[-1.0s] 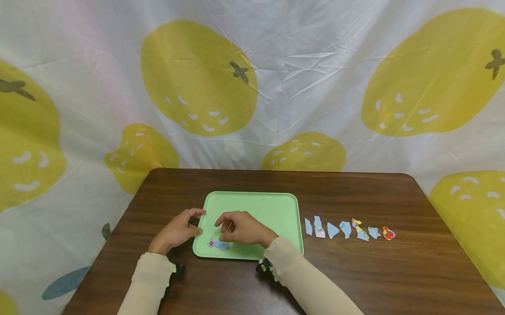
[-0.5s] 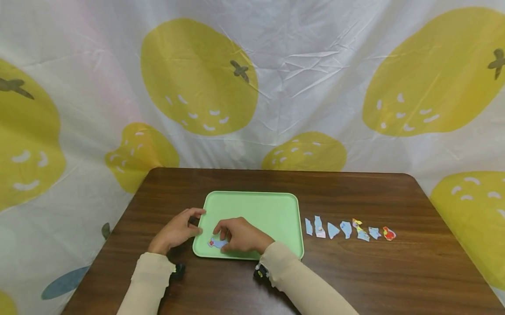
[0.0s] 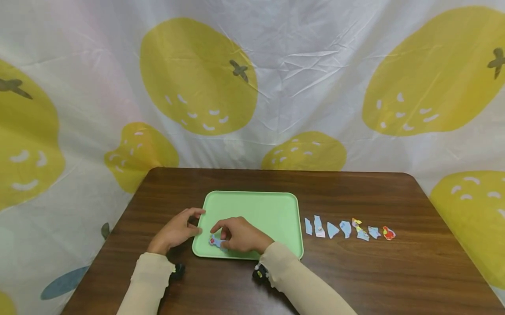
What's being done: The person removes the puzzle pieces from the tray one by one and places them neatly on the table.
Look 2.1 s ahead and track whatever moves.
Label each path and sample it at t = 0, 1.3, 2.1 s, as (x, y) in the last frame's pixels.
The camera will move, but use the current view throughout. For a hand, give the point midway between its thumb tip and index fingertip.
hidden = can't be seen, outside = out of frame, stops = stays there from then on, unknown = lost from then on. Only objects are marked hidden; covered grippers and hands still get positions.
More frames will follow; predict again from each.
light blue puzzle piece with a red mark: (218, 242) (238, 227) (265, 216)
right hand: (222, 233) (241, 219) (266, 206)

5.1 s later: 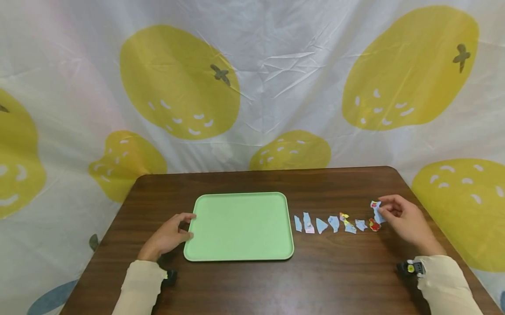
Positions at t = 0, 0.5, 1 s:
light blue puzzle piece with a red mark: (377, 212) (385, 218) (388, 222)
right hand: (374, 202) (381, 208) (382, 212)

